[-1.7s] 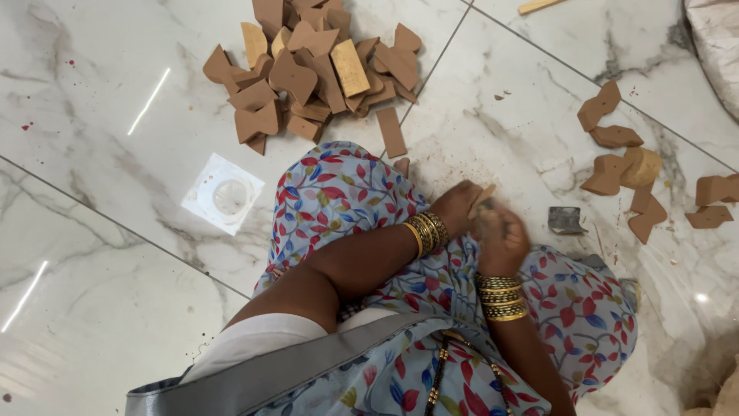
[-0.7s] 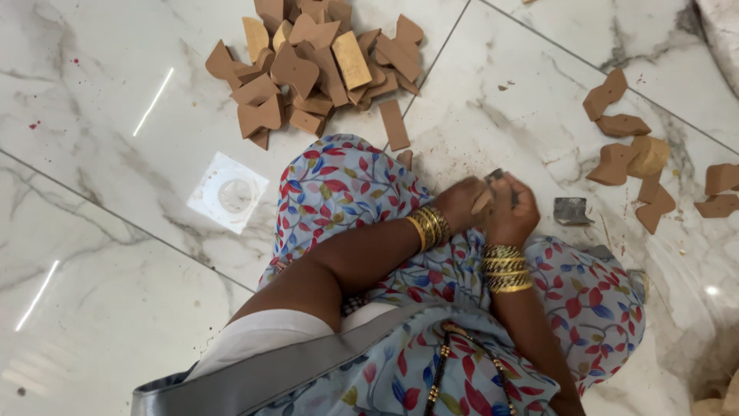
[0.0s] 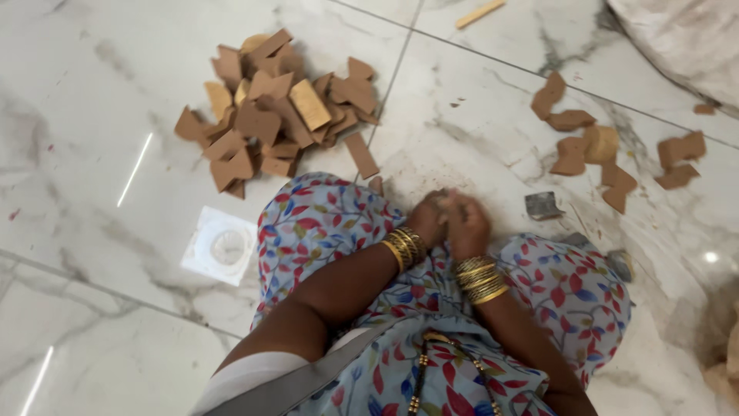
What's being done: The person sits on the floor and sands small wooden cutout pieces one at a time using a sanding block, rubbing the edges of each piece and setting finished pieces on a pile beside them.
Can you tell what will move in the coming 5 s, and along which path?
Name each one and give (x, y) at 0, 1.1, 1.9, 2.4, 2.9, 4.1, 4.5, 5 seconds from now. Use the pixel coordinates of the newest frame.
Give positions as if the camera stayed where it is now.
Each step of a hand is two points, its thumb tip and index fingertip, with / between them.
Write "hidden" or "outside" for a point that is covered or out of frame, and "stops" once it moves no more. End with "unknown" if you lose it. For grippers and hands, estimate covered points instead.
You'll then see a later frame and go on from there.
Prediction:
brown wooden cutout piece: (449, 199) (437, 207) (440, 216) (441, 202) (443, 194) (447, 201) stops
folded gray sandpaper: (454, 208) (443, 201) (446, 198) (436, 210) (436, 209) (441, 209) (443, 204) (447, 203)
left hand: (455, 210)/(456, 191) (445, 214)/(444, 206) (448, 217)/(446, 207) (447, 217)/(443, 206) (447, 206)/(444, 194) (454, 218)/(449, 206) stops
right hand: (450, 197)/(448, 198) (447, 199)/(451, 198) (450, 200)/(452, 197) (442, 205)/(444, 200) (439, 209)/(439, 201) (449, 201)/(453, 197) (450, 199)/(452, 199) (457, 199)/(459, 195)

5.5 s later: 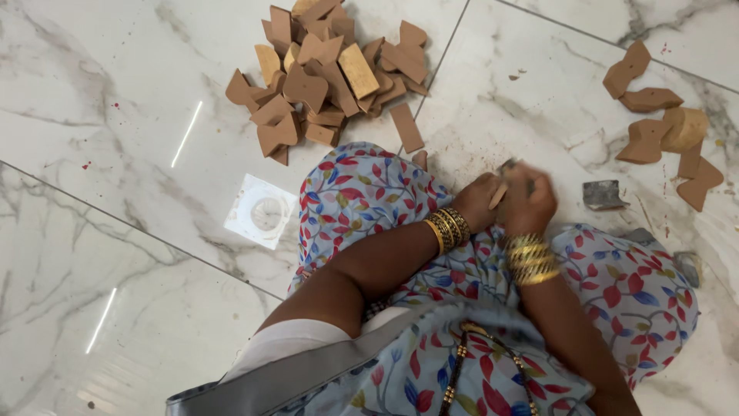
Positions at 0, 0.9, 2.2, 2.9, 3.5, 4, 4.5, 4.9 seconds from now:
brown wooden cutout piece: (498, 195) (498, 196) (497, 196) (494, 180) (495, 179) (484, 183) (493, 197) (489, 198)
folded gray sandpaper: (510, 170) (510, 166) (507, 167) (485, 193) (536, 168) (531, 191) (526, 179) (525, 176)
left hand: (503, 203)/(502, 188) (506, 206)/(504, 188) (499, 204)/(502, 188) (502, 196)/(497, 189) (505, 189)/(502, 177) (493, 163)/(487, 163) (499, 171)/(513, 176) (499, 174)/(514, 183)
right hand: (510, 176)/(512, 174) (514, 168)/(515, 166) (508, 172)/(511, 173) (486, 191)/(487, 182) (545, 164)/(539, 161) (531, 194)/(535, 178) (519, 183)/(526, 170) (522, 179)/(528, 168)

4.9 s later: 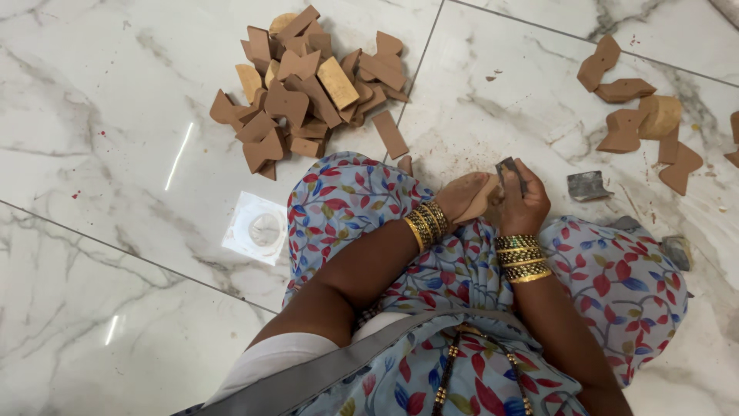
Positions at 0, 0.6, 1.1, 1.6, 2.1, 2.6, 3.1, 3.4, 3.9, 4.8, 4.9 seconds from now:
brown wooden cutout piece: (478, 198) (474, 188) (479, 203) (475, 204) (481, 205) (464, 186) (491, 196) (478, 189) (479, 206) (479, 194) (476, 203)
folded gray sandpaper: (510, 173) (516, 183) (505, 170) (497, 181) (515, 177) (499, 187) (503, 210) (519, 190) (500, 189) (470, 202) (484, 187)
left hand: (485, 173)/(501, 181) (471, 165)/(492, 172) (488, 175)/(500, 188) (484, 178)/(496, 190) (489, 184)/(502, 194) (460, 161)/(474, 174) (484, 202)/(496, 167) (485, 191)/(488, 180) (488, 207)/(489, 199) stops
right hand: (507, 176)/(513, 166) (514, 189)/(520, 176) (501, 174)/(506, 164) (503, 178)/(505, 166) (517, 180)/(523, 169) (499, 196)/(502, 182) (488, 200)/(488, 196) (515, 196)/(515, 178) (501, 195)/(505, 182) (478, 198)/(478, 186) (485, 197)/(485, 188)

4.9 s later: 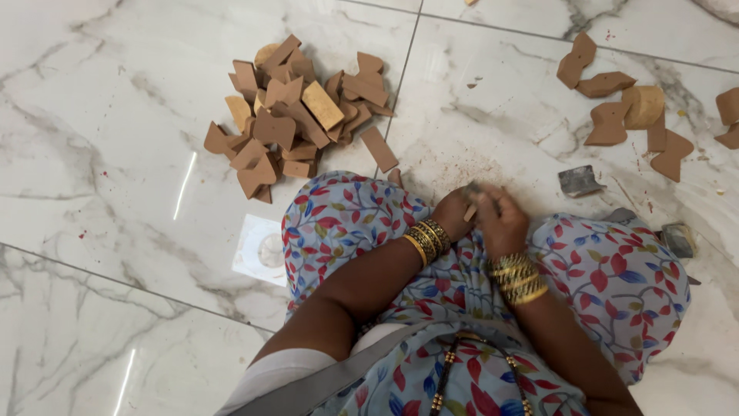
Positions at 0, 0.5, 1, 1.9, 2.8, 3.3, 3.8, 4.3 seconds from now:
brown wooden cutout piece: (471, 208) (471, 212) (473, 198) (446, 176) (335, 139) (253, 260) (381, 206) (501, 113)
folded gray sandpaper: (476, 192) (480, 189) (463, 206) (616, 198) hidden hidden hidden (625, 101)
left hand: (482, 207)/(481, 205) (482, 211)/(482, 203) (480, 210)/(478, 203) (457, 169)/(459, 165) (369, 129)/(363, 115) (303, 260)/(294, 233) (416, 206)/(417, 191) (520, 124)/(527, 105)
right hand: (478, 202)/(476, 193) (480, 198)/(481, 188) (469, 205)/(470, 192) (627, 200)/(627, 188) unknown

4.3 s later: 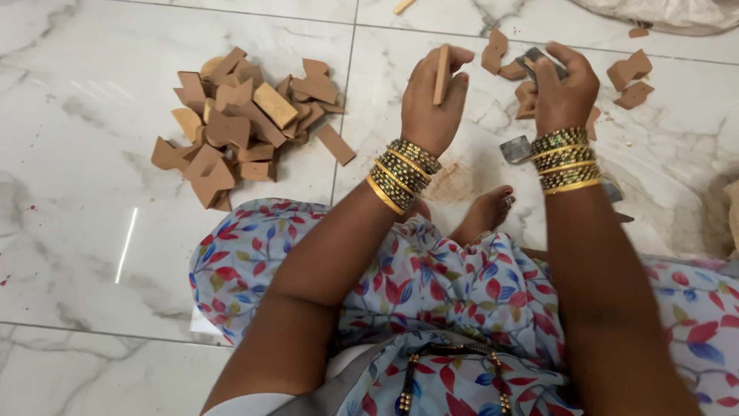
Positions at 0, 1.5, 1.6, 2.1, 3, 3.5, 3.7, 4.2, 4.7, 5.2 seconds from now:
brown wooden cutout piece: (441, 75) (414, 145) (413, 146) (420, 153) (430, 165) (429, 155) (429, 155) (434, 167) (426, 158) (432, 171)
folded gray sandpaper: (539, 64) (458, 130) (440, 145) (417, 169) (435, 139) (424, 158) (421, 156) (435, 136) (418, 160) (436, 137)
left hand: (459, 83)/(462, 64) (422, 144)/(424, 136) (420, 149)/(420, 139) (429, 154)/(422, 146) (437, 160)/(431, 151) (441, 160)/(434, 158) (438, 155)/(433, 152) (437, 161)/(434, 151) (434, 166)/(433, 157) (432, 164)/(431, 155)
right hand: (542, 60)/(547, 48) (465, 134)/(461, 120) (444, 149)/(438, 136) (428, 159)/(426, 149) (440, 151)/(439, 146) (433, 155)/(432, 148) (432, 154)/(431, 144) (438, 146)/(438, 139) stops

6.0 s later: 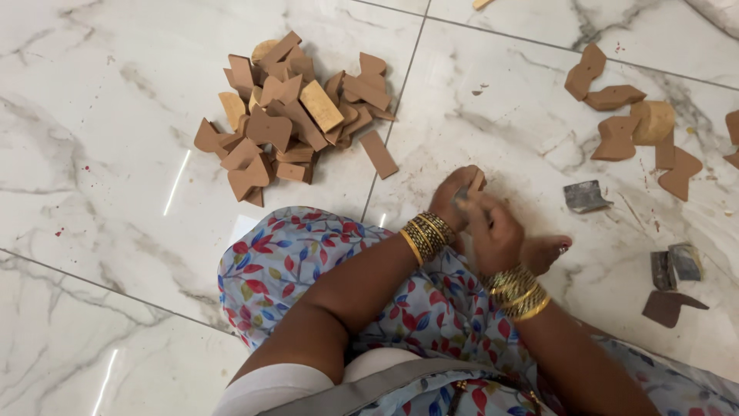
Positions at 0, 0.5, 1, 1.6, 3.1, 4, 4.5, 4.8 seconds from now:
brown wooden cutout piece: (476, 184) (480, 200) (476, 184) (481, 187) (481, 184) (481, 198) (465, 181) (487, 190)
folded gray sandpaper: (464, 199) (486, 173) (465, 196) (468, 197) (467, 191) (538, 176) (500, 189) (518, 183)
left hand: (486, 192)/(482, 190) (484, 194)/(481, 184) (487, 194)/(482, 190) (490, 199)/(489, 193) (485, 196)/(482, 186) (492, 171)/(492, 174) (459, 164)/(462, 161) (473, 195)/(472, 141)
right hand: (485, 190)/(485, 183) (481, 190)/(482, 184) (479, 192)/(480, 182) (483, 195)/(487, 190) (473, 193)/(473, 184) (547, 174)/(544, 166) (492, 189)/(495, 178) (501, 186)/(507, 172)

